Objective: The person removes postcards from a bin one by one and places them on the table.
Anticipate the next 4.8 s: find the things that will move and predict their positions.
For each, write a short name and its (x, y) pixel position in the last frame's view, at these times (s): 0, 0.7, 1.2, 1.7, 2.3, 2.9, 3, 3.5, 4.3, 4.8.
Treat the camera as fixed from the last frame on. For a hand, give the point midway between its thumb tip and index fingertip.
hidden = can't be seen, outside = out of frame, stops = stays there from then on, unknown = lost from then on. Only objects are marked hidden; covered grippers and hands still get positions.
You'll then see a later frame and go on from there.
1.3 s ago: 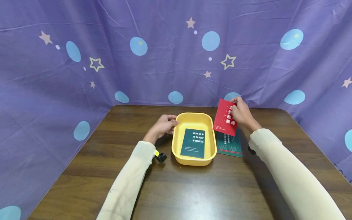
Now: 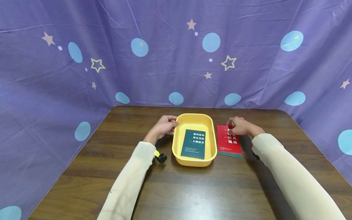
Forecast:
teal postcard with three text lines at upper right: (194, 144) (194, 144) (194, 144) (194, 144) (194, 144) (193, 143) (193, 142) (193, 138) (193, 128) (202, 118)
right hand: (224, 129) (222, 124) (207, 116) (192, 122) (186, 133) (186, 136) (186, 135) (185, 130) (190, 115) (203, 103)

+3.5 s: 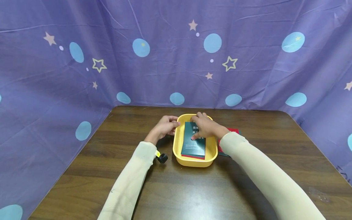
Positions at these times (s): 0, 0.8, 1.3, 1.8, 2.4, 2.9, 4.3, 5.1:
teal postcard with three text lines at upper right: (194, 138) (194, 129) (203, 118) (220, 116) (229, 124) (230, 133) (230, 140) (229, 140)
right hand: (186, 130) (191, 115) (204, 103) (222, 102) (226, 109) (225, 118) (218, 126) (194, 120)

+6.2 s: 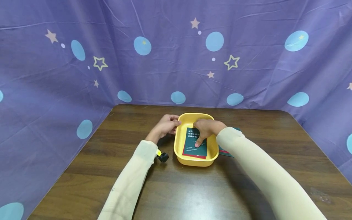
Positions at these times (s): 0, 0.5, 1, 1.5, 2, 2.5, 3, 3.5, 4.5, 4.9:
teal postcard with small planet drawing: (195, 141) (195, 138) (196, 136) (202, 122) (219, 116) (232, 119) (233, 130) (231, 136) (231, 140) (231, 140)
right hand: (191, 138) (189, 131) (192, 120) (201, 106) (218, 101) (231, 104) (229, 116) (225, 126) (224, 126) (213, 114)

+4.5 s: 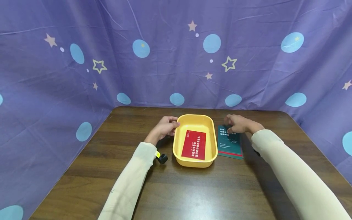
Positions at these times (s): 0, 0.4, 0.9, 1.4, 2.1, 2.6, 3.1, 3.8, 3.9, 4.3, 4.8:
red postcard with sideways text: (194, 145) (194, 145) (194, 145) (194, 144) (193, 144) (193, 139) (194, 131) (214, 121) (218, 121) (228, 123) (230, 131)
right hand: (222, 127) (212, 115) (193, 124) (189, 135) (189, 139) (188, 133) (190, 116) (211, 105) (215, 105) (224, 107) (225, 117)

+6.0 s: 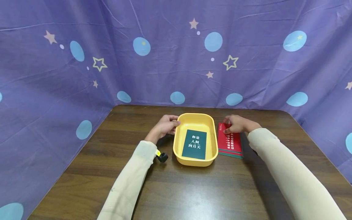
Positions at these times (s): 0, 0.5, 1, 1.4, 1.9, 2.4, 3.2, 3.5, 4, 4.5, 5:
teal postcard with large centered characters: (195, 144) (195, 144) (195, 144) (195, 144) (195, 144) (195, 144) (194, 138) (195, 136) (202, 122) (218, 116) (232, 121)
right hand: (221, 129) (220, 128) (209, 116) (192, 123) (191, 138) (190, 139) (188, 131) (191, 122) (199, 108) (217, 100) (229, 105)

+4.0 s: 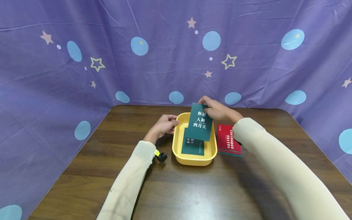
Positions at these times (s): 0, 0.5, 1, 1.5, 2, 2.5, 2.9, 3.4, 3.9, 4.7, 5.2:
teal postcard with large centered characters: (200, 122) (217, 115) (230, 120) (230, 131) (229, 136) stops
right hand: (197, 107) (215, 99) (228, 104) (224, 116) (221, 125) (222, 127) (222, 126) (214, 113) (194, 119) (188, 138) (188, 134)

